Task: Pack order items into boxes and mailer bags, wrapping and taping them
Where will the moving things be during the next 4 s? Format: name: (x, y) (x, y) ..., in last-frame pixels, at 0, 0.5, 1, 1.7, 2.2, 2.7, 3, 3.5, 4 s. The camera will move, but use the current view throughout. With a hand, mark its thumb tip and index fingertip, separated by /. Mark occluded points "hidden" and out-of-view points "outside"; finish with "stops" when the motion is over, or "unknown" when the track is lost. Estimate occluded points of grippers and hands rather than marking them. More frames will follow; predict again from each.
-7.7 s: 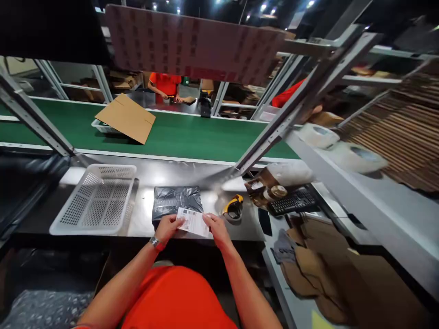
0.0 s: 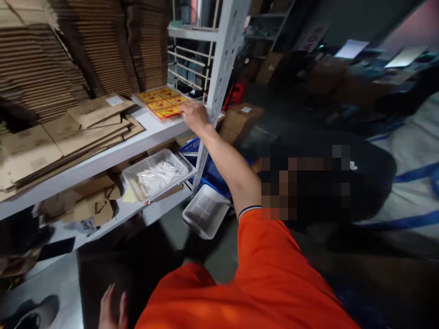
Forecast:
yellow and red fragile sticker sheet: (163, 100) (171, 221) (164, 271) (149, 234) (149, 248) (147, 253) (145, 270) (126, 308) outside
left hand: (127, 288)/(121, 280) (127, 257)/(139, 249) unknown
right hand: (183, 106)/(183, 114) (167, 265)/(168, 274) (164, 298)/(164, 299) (165, 248)/(167, 233) (165, 245)/(168, 217) (163, 233)/(167, 218) (147, 263)/(146, 245) (105, 303)/(118, 291) outside

